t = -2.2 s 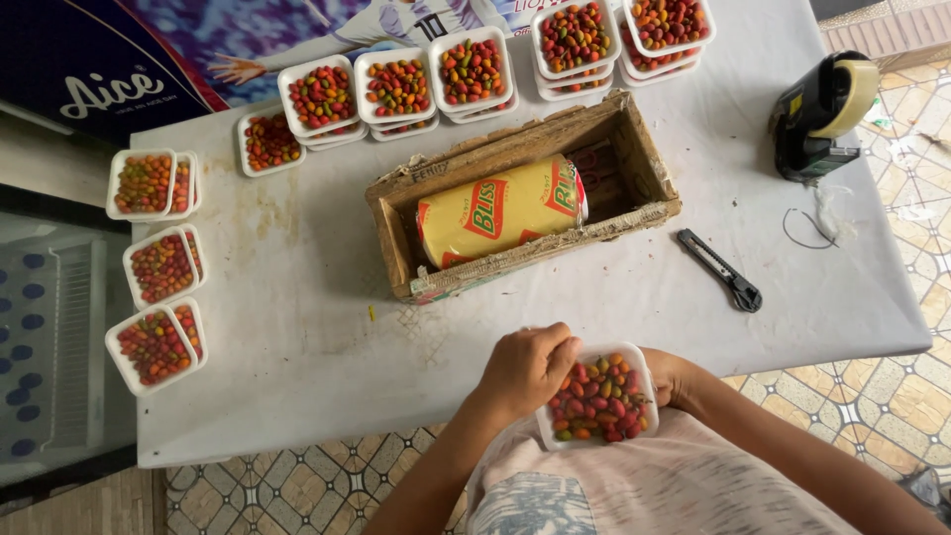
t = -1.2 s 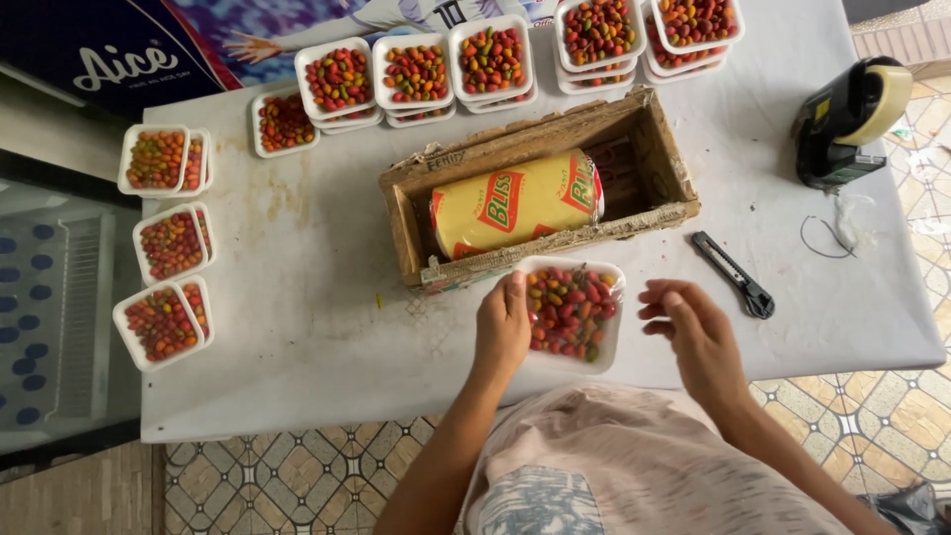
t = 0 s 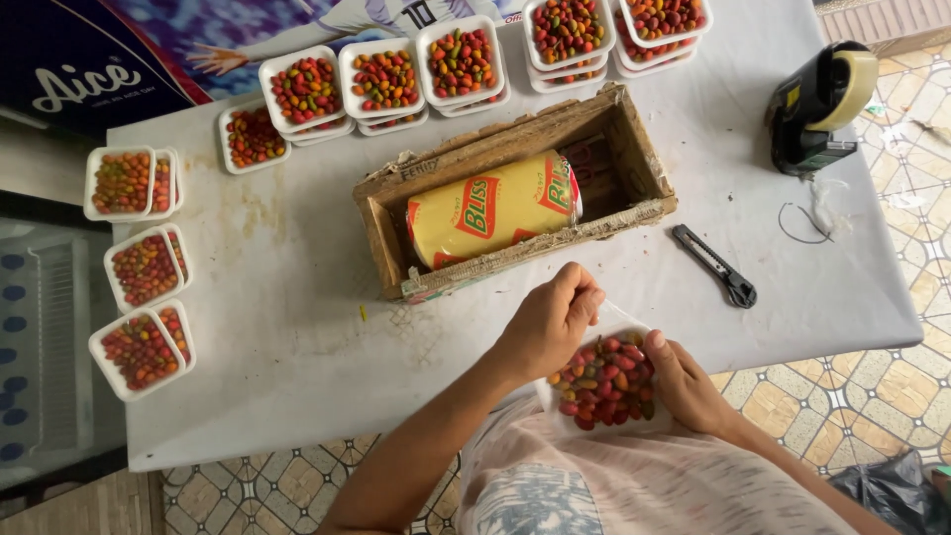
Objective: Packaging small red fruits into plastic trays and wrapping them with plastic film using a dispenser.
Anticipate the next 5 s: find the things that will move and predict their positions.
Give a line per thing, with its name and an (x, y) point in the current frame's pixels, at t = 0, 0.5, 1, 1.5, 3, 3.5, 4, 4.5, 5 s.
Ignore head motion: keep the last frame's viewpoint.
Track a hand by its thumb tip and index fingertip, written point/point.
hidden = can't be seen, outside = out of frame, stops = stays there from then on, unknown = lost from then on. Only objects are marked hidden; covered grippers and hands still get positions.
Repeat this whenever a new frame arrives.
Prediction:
film-wrapped white tray of red fruits: (606, 380) (600, 384) (597, 391) (596, 398) (579, 313) (619, 378) (612, 405) (604, 415) (605, 418)
left hand: (598, 291)/(591, 304) (624, 318)/(600, 322) (623, 304)/(603, 318) (619, 365)/(634, 369) (517, 285)/(537, 312) (551, 359)/(583, 359) (572, 298)/(580, 324) (596, 324)/(577, 364) (592, 341)/(584, 373)
right hand: (631, 316)/(600, 380) (640, 321)/(616, 389) (649, 356)/(630, 405) (648, 350)/(620, 376) (734, 253)/(728, 221) (677, 331)/(629, 353) (684, 365)/(604, 385) (672, 392)/(601, 388) (681, 405)/(599, 400)

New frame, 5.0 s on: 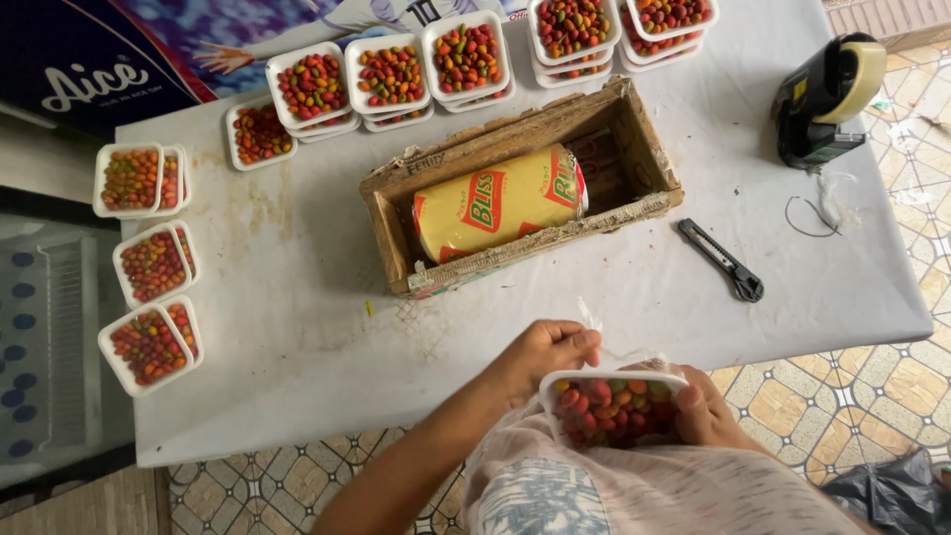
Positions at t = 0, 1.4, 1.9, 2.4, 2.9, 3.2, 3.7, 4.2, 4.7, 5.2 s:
film-wrapped white tray of red fruits: (614, 407) (635, 434) (629, 429) (624, 423) (634, 410) (614, 385) (623, 331) (631, 386) (630, 383) (623, 380)
left hand: (599, 331)/(592, 363) (606, 398)/(598, 419) (611, 428)/(618, 428) (582, 346)/(576, 351) (635, 381)/(627, 391) (597, 337)/(593, 351) (564, 303)/(577, 328) (627, 342)/(620, 352) (603, 361)/(613, 354) (591, 333)/(594, 330)
right hand: (691, 391)/(607, 390) (636, 398)/(652, 407) (638, 409)/(646, 410) (624, 422)/(634, 410) (629, 400)/(614, 395) (646, 331)/(627, 343) (695, 303)/(655, 306) (705, 344)/(627, 365) (704, 337)/(619, 364) (689, 337)/(609, 366)

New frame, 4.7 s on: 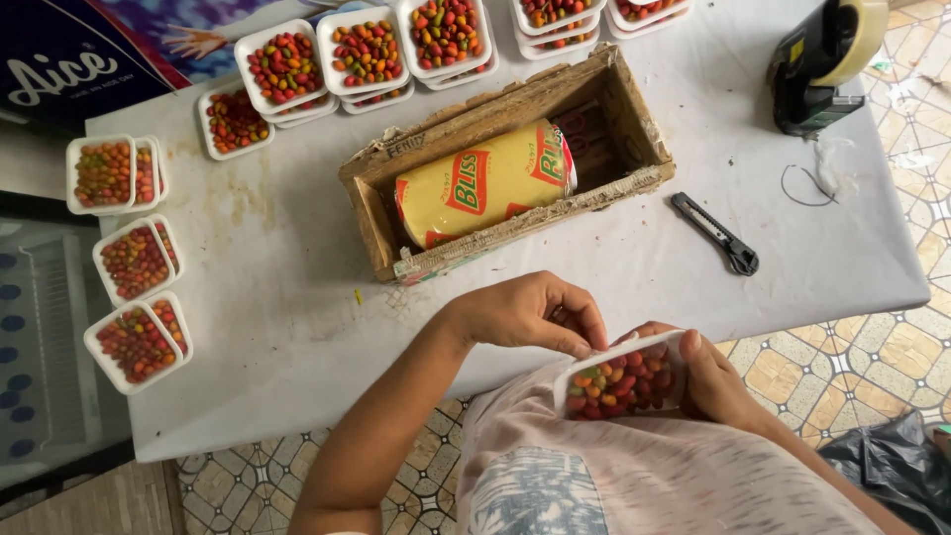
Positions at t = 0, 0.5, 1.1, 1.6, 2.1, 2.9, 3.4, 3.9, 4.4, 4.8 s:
film-wrapped white tray of red fruits: (621, 377) (614, 375) (614, 387) (607, 383) (619, 374) (602, 253) (591, 283) (600, 379) (604, 383) (598, 389)
left hand: (593, 356)/(604, 348) (580, 326)/(584, 323) (599, 317)/(591, 324) (614, 359)/(614, 367) (623, 362)/(633, 366) (553, 280)/(562, 249) (530, 285)/(564, 270) (597, 326)/(598, 352) (567, 335)/(576, 320) (576, 315)/(581, 335)
right hand: (696, 330)/(610, 357) (681, 330)/(600, 359) (683, 356)/(615, 364) (674, 331)/(630, 361) (665, 322)/(614, 358) (687, 244)/(647, 230) (666, 250)/(613, 253) (656, 329)/(610, 347) (683, 348)/(632, 345) (672, 355)/(624, 350)

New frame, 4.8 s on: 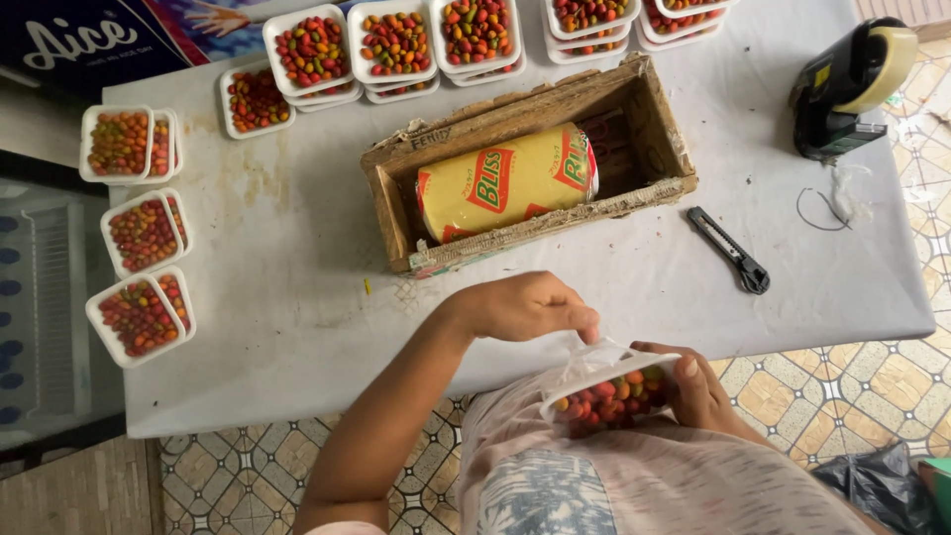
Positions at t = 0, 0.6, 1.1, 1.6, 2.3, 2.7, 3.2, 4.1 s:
film-wrapped white tray of red fruits: (612, 392) (611, 403) (607, 400) (603, 390) (634, 290) (641, 256) (716, 237) (849, 236)
left hand: (596, 318)/(599, 338) (600, 268)/(596, 277) (649, 343)/(638, 351) (639, 342)/(654, 353) (593, 342)/(599, 346) (573, 283)/(586, 256) (631, 254)/(610, 239) (788, 300)/(795, 278)
right hand: (691, 363)/(639, 356) (687, 377)/(617, 385) (681, 382)/(631, 403) (671, 359)/(643, 383) (697, 247)/(658, 298) (689, 233)/(660, 269) (805, 215)/(746, 249) (944, 219)/(891, 256)

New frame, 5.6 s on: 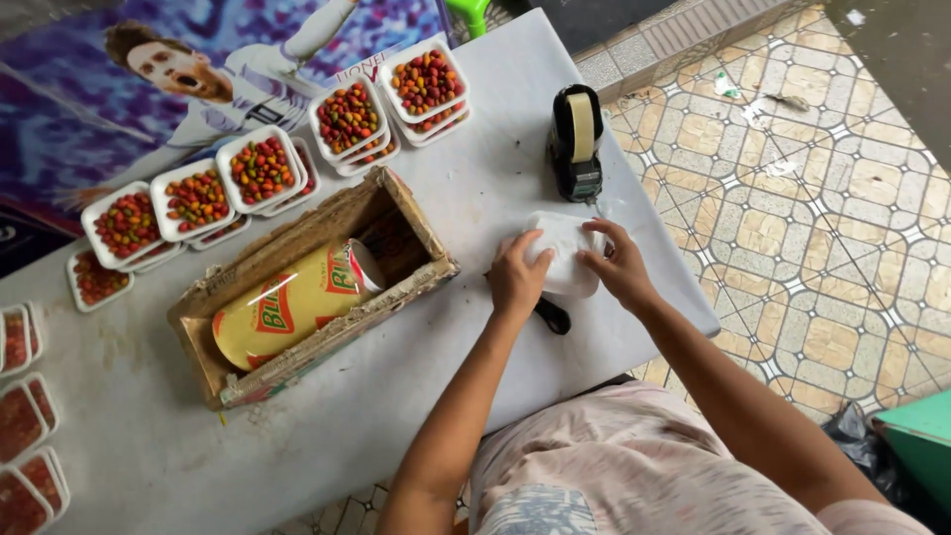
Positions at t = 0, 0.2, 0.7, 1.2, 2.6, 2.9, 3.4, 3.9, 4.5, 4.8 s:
left hand: (548, 251)/(539, 234) (544, 248)/(541, 247) (552, 254)/(543, 246) (542, 223)/(538, 223) (553, 226)/(552, 239) (548, 226)/(545, 236) (552, 217)/(558, 205) (586, 185)/(579, 176) (576, 171)/(574, 180) (592, 165)/(586, 172)
right hand: (577, 251)/(587, 224) (573, 245)/(578, 219) (571, 248)/(568, 229) (575, 232)/(577, 229) (598, 226)/(598, 227) (576, 265)/(598, 241) (608, 198)/(604, 188) (581, 154)/(584, 157) (594, 218)/(591, 227) (594, 217)/(590, 226)

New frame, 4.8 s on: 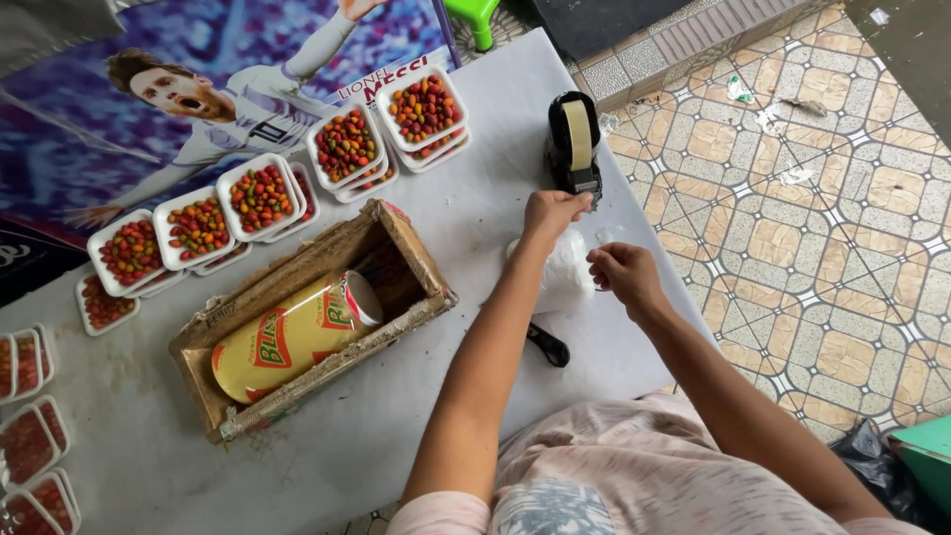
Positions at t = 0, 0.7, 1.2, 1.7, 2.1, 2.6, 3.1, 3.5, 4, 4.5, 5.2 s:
film-wrapped white tray of red fruits: (557, 269) (557, 269) (550, 272) (548, 273) (546, 274) (544, 275) (539, 266) (537, 267) (546, 267) stops
left hand: (591, 196)/(585, 202) (584, 208)/(582, 207) (539, 235)/(536, 232) (521, 239)/(524, 238) (514, 240)/(519, 236) (527, 238)/(523, 243) (519, 228)/(515, 237) (517, 230)/(514, 238) (520, 231)/(519, 240) (517, 206)/(516, 198) (584, 194)/(575, 188)
right hand: (592, 251)/(589, 259) (597, 264)/(592, 261) (577, 282)/(589, 273) (569, 279)/(584, 271) (568, 279)/(581, 275) (565, 278)/(583, 283) (517, 308)/(529, 256) (538, 311)/(563, 256) (589, 239)/(592, 228) (581, 165)/(584, 170) (592, 234)/(591, 241)

